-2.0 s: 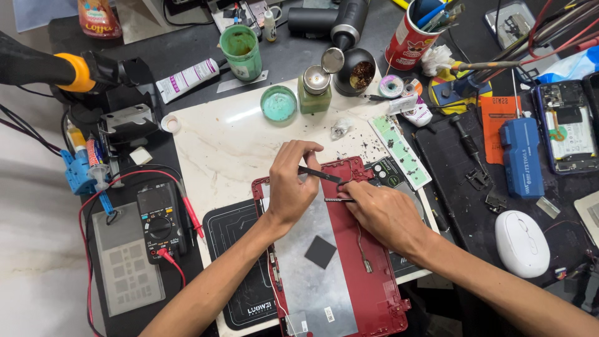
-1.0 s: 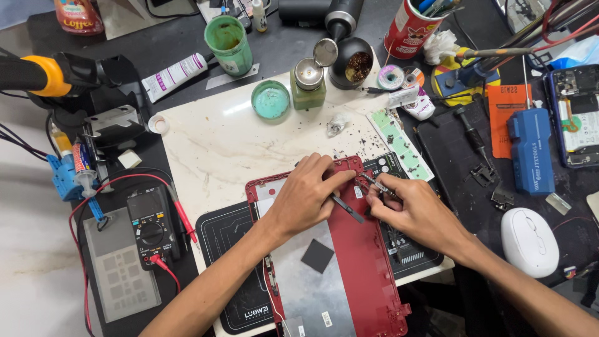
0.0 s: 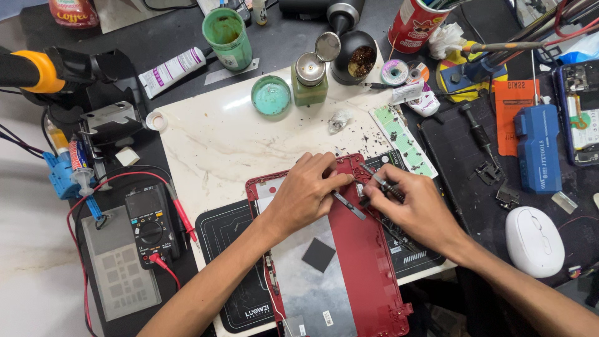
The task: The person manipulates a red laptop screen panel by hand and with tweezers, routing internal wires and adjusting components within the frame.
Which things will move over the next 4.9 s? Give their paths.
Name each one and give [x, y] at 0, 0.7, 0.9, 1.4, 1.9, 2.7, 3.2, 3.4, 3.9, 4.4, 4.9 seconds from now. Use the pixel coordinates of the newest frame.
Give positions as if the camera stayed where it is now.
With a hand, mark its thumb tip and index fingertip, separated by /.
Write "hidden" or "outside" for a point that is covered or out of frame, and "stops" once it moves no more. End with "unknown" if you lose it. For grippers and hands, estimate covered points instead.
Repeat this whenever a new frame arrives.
red laptop screen panel: [325, 255] [325, 255] [325, 255] [325, 255] [325, 255] [325, 255] [325, 255] [325, 255] [325, 255] [331, 258] [337, 259]
black tweezers: [343, 201] [342, 205] [346, 210] [347, 210] [347, 210] [347, 211] [350, 215] [353, 216] [336, 208] [273, 249] [234, 253]
slim metal precision tool: [384, 183] [389, 164] [389, 164] [387, 170] [383, 176] [386, 179] [392, 175] [391, 178] [385, 158] [316, 174] [337, 148]
left hand: [330, 191]/[348, 179] [330, 192]/[353, 177] [335, 192]/[355, 177] [336, 192]/[358, 175] [338, 194]/[358, 177] [336, 192]/[361, 173] [341, 197]/[363, 176] [342, 196]/[362, 176] [317, 190]/[329, 175] [270, 233]/[263, 227] [247, 238]/[242, 242]
right hand: [368, 191]/[372, 194] [382, 174]/[389, 168] [379, 173]/[389, 167] [383, 181]/[392, 177] [381, 186]/[380, 170] [383, 187]/[383, 175] [383, 186]/[379, 170] [385, 189]/[379, 174] [377, 170]/[373, 160] [321, 208]/[316, 167] [338, 181]/[347, 165]

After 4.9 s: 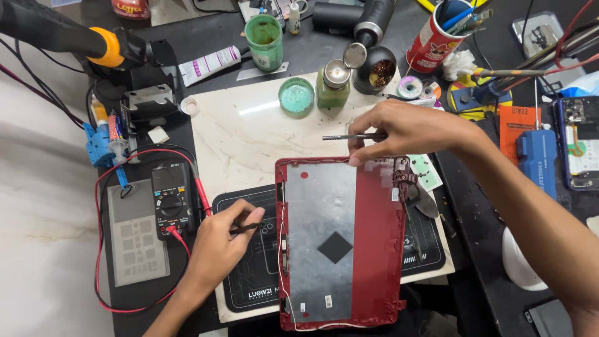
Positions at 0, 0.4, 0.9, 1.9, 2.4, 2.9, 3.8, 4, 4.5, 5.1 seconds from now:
red laptop screen panel: [341, 244] [340, 200] [338, 157] [291, 147] [288, 143] stops
black tweezers: [245, 228] [242, 228] [202, 159] [241, 101] [254, 165] [282, 230] [291, 230] [291, 230] [301, 225] [300, 223]
slim metal precision tool: [354, 137] [404, 114] [445, 132] [382, 173] [361, 206] [338, 242] [348, 245] [347, 247] [345, 243] [341, 242]
left hand: [260, 215]/[252, 220] [258, 233]/[263, 232] [221, 165]/[236, 151] [239, 109]/[229, 96] [258, 158]/[256, 146] [284, 220]/[279, 206] [277, 220]/[287, 202] [283, 224]/[290, 206] [296, 214]/[293, 206] [298, 213]/[292, 206]
right hand: [353, 166]/[361, 155] [385, 133]/[385, 136] [427, 141]/[426, 137] [366, 187]/[368, 189] [368, 188]/[387, 192] [328, 239]/[319, 215] [335, 236]/[326, 219] [337, 238]/[322, 219] [335, 234]/[323, 215] [347, 245]/[316, 215]

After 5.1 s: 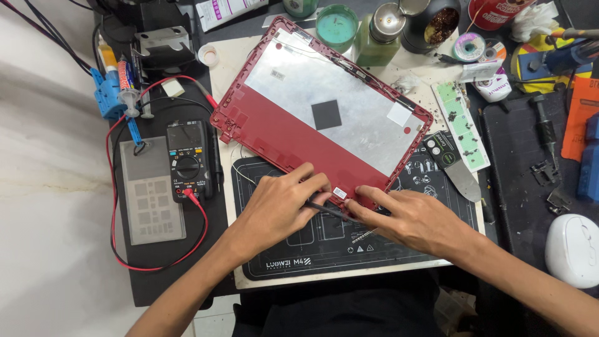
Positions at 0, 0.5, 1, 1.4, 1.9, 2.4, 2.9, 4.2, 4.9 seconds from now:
black tweezers: [328, 210] [326, 200] [326, 205] [326, 197] [297, 188] [304, 186] [313, 187] [291, 187] [282, 178]
slim metal precision tool: [369, 232] [370, 232] [365, 231] [364, 228] [357, 225] [347, 222] [342, 221] [339, 218] [333, 214]
left hand: [326, 198]/[320, 190] [327, 190]/[318, 183] [325, 199]/[313, 191] [322, 199]/[314, 187] [294, 189]/[291, 180] [298, 191]/[292, 177] [307, 181]/[295, 174] [284, 180]/[286, 166] [282, 179]/[278, 168]
right hand: [374, 235]/[344, 201] [371, 229]/[345, 207] [371, 233]/[343, 198] [372, 232]/[337, 200] [366, 228]/[327, 191] [360, 225]/[318, 186] [355, 224]/[319, 186] [356, 222]/[311, 176] [353, 218]/[304, 169]

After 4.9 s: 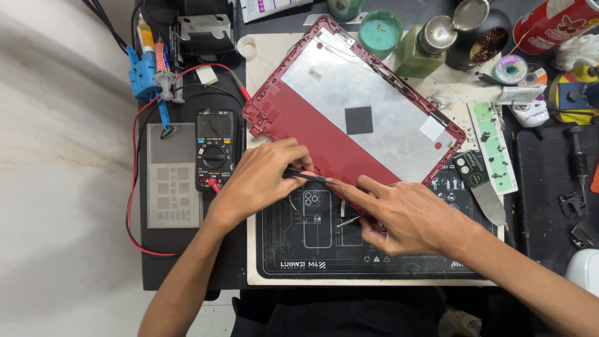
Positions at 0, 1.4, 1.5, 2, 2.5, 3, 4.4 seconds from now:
black tweezers: [307, 177] [314, 178] [314, 176] [316, 175] [319, 173] [316, 171] [315, 167]
slim metal precision tool: [353, 220] [351, 216] [351, 216] [350, 216] [350, 214] [348, 217] [326, 215]
right hand: [373, 226]/[330, 171] [363, 218]/[327, 166] [363, 219]/[327, 168] [362, 217]/[327, 169] [363, 216]/[331, 171] [361, 217]/[324, 169] [331, 215]/[325, 171]

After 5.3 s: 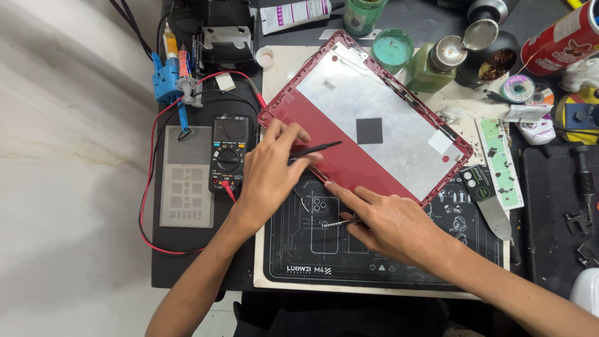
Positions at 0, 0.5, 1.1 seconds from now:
left hand: [318, 156]/[302, 139] [309, 166]/[311, 153] [314, 162]/[310, 148]

